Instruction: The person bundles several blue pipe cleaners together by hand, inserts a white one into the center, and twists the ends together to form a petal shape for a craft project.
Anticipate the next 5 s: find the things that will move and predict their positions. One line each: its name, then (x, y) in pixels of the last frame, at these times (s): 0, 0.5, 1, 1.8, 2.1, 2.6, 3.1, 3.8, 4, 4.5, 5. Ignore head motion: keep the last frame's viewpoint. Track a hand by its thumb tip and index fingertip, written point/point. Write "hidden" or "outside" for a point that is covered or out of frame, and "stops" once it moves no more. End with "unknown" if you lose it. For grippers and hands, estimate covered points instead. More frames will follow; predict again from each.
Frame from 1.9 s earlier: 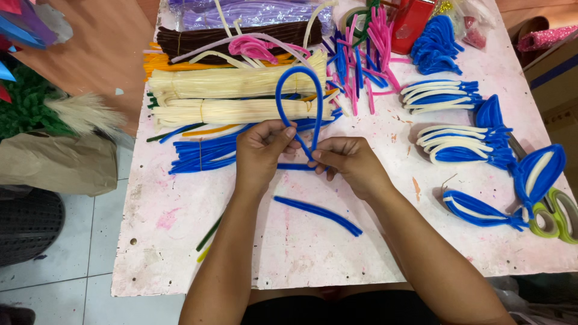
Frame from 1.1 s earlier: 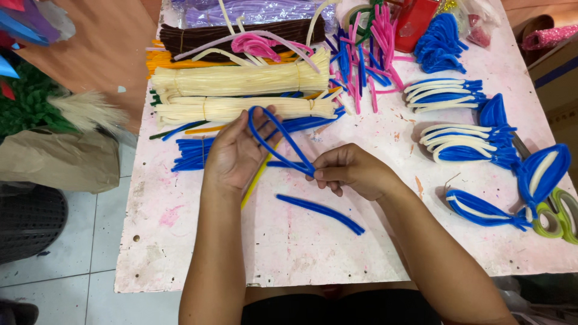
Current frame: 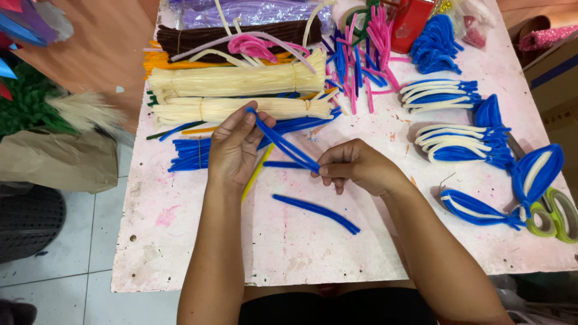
blue pipe cleaner: (284, 143) (284, 143) (285, 145) (281, 157) (303, 235) stops
blue pipe cleaner: hidden hidden hidden hidden hidden (276, 119) (278, 116) (290, 107) (289, 112) (284, 114) (286, 118)
left hand: (253, 116)/(254, 106) (251, 115)/(255, 104) (253, 119)/(259, 106) (251, 117)/(256, 117) (239, 140)/(237, 133) (241, 148)/(240, 134) (237, 133)/(235, 127) (273, 118)/(287, 110) (276, 117)/(290, 101) (271, 118)/(283, 101) (274, 118)/(289, 103)
right hand: (321, 173)/(316, 176) (320, 172)/(315, 172) (320, 176)/(313, 175) (324, 180)/(317, 180) (340, 138)/(331, 130) (315, 129)/(313, 116) (335, 112)/(332, 108) (323, 149)/(312, 142) (307, 153)/(300, 148) (303, 158)/(297, 153) (300, 157)/(295, 158)

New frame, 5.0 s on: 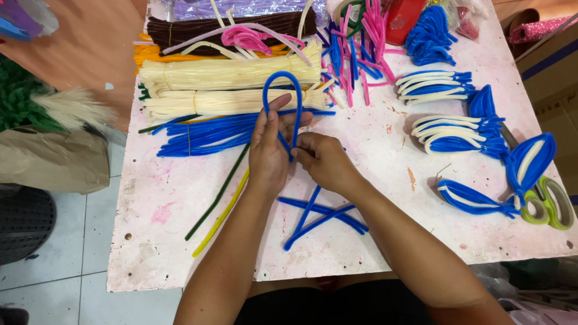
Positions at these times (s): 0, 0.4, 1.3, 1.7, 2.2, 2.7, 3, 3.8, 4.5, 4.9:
blue pipe cleaner: (283, 110) (263, 137) (260, 138) (253, 144) (288, 162) stops
cream-white pipe cleaner: hidden hidden hidden hidden hidden (276, 101) (306, 89) (290, 71) (265, 103) (246, 129)
left hand: (271, 110)/(286, 95) (238, 101)/(262, 87) (240, 102)/(268, 100) (215, 104)/(237, 112) (226, 108)/(220, 91) (255, 112)/(258, 100) (241, 109)/(243, 91) (295, 120)/(305, 109) (232, 99)/(264, 73) (202, 103)/(235, 76)
right hand: (297, 151)/(292, 151) (285, 176)/(275, 177) (278, 178)/(267, 179) (279, 182)/(271, 186) (328, 147)/(317, 138) (323, 103)/(319, 102) (376, 72)/(375, 72) (310, 125)/(308, 120) (298, 144)/(300, 133) (283, 162)/(284, 153)

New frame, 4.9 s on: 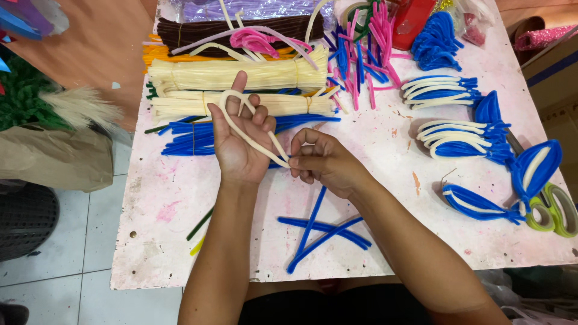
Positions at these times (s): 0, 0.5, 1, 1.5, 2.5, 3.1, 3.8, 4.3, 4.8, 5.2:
blue pipe cleaner: (312, 232) (312, 232) (312, 232) (312, 232) (324, 192) (386, 63) (358, 79) (361, 89) (311, 119) (330, 104)
cream-white pipe cleaner: (253, 129) (258, 145) (314, 135) (341, 112) (321, 150) (272, 77) (298, 79) (295, 129) (319, 176) (319, 176)
left hand: (210, 102)/(243, 77) (214, 102)/(229, 111) (291, 131)/(298, 116) (297, 147)/(306, 144) (275, 130)/(280, 131) (297, 125)/(299, 120) (306, 132)/(304, 127) (281, 134)/(288, 122) (309, 137)/(309, 109) (293, 120)/(299, 123)
right hand: (289, 163)/(290, 154) (290, 172)/(288, 163) (352, 143)/(344, 131) (342, 108)/(344, 95) (333, 187)/(327, 180) (377, 97)/(373, 90) (364, 97)/(347, 96) (367, 98)/(356, 93) (329, 122)/(325, 115) (346, 108)/(396, 78)

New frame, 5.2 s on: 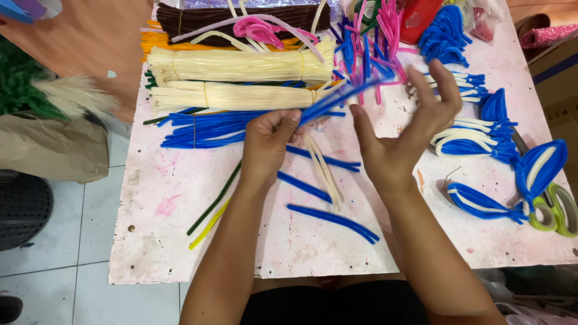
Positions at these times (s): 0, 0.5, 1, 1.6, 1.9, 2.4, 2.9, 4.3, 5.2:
blue pipe cleaner: (339, 97) (359, 89) (324, 89) (294, 78) (286, 75) (306, 76) (286, 80) (218, 61) (312, 86)
folded blue pipe cleaner: (325, 159) (325, 159) (325, 159) (325, 159) (325, 159) (325, 159) (325, 159) (350, 156) (346, 130)
cream-white pipe cleaner: (323, 172) (323, 172) (323, 172) (341, 152) (355, 131) (357, 122) (313, 136) (273, 141) (296, 143)
left hand: (298, 113)/(304, 117) (319, 130)/(318, 123) (310, 125)/(306, 121) (294, 116)/(288, 107) (296, 115)/(292, 107) (320, 123)/(315, 117) (309, 119)/(305, 113) (253, 98)/(260, 93) (336, 127)/(340, 126)
right hand: (357, 102)/(411, 71) (328, 122)/(327, 120) (326, 122)/(324, 116) (319, 130)/(317, 123) (366, 99)/(369, 92) (356, 101)/(362, 97) (313, 128)/(316, 131) (319, 144)/(311, 139) (346, 106)/(351, 92)

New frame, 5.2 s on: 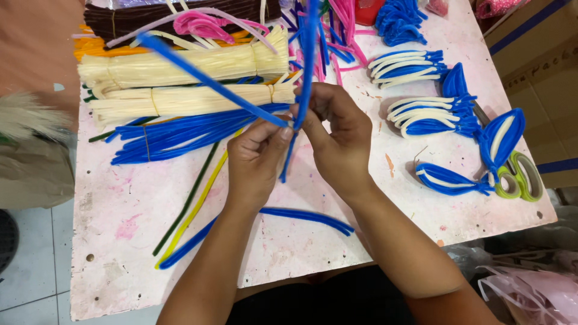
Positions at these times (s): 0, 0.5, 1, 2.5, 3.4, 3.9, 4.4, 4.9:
blue pipe cleaner: (257, 86) (221, 68) (249, 65) (257, 68) (223, 90) (229, 87) (254, 81) (301, 56)
folded blue pipe cleaner: (296, 131) (314, 129) (313, 106) (311, 110) (289, 162) (291, 168) (281, 167) (294, 165)
cream-white pipe cleaner: (248, 148) (260, 149) (272, 145) (267, 170) (274, 177) (277, 176) (280, 175) (283, 174)
left hand: (290, 126)/(295, 125) (256, 115)/(264, 113) (275, 120)/(278, 124) (282, 134)/(280, 127) (280, 132)/(278, 136) (282, 134)/(278, 132) (287, 139)/(285, 134) (281, 135)/(277, 129)
right hand: (295, 104)/(298, 88) (338, 80)/(335, 75) (354, 78)/(348, 76) (334, 60)/(331, 63) (278, 124)/(278, 113) (286, 136)/(278, 132) (286, 134)/(276, 119) (278, 112)/(280, 115)

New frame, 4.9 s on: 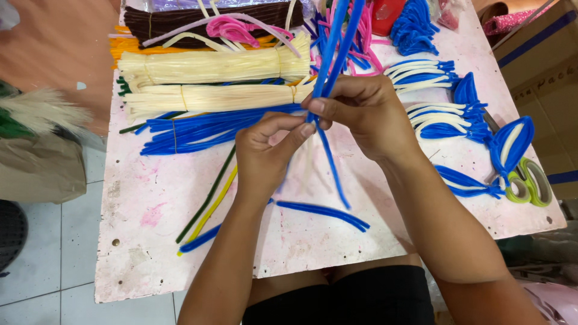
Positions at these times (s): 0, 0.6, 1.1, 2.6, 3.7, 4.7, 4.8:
blue pipe cleaner: (334, 54) (197, 52) (342, 66) (332, 63) (381, 85) (322, 74) (315, 74)
folded blue pipe cleaner: (323, 153) (251, 150) (322, 177) (338, 172) (334, 183) (340, 179) (340, 179)
folded blue pipe cleaner: (325, 210) (325, 210) (334, 150) (413, 121) (408, 120) (354, 152) (346, 153)
cream-white pipe cleaner: (310, 164) (237, 141) (322, 182) (320, 176) (311, 181) stops
left hand: (310, 127)/(306, 122) (214, 104)/(222, 97) (327, 136)/(327, 132) (327, 138)/(326, 134) (328, 149)/(332, 144) (330, 147)/(333, 145) (330, 145)/(331, 152)
right hand: (311, 104)/(312, 107) (298, 170)/(296, 168) (336, 106)/(337, 104) (466, 95)/(462, 90) (426, 89)/(426, 84) (347, 121)/(354, 119) (340, 127)/(347, 127)

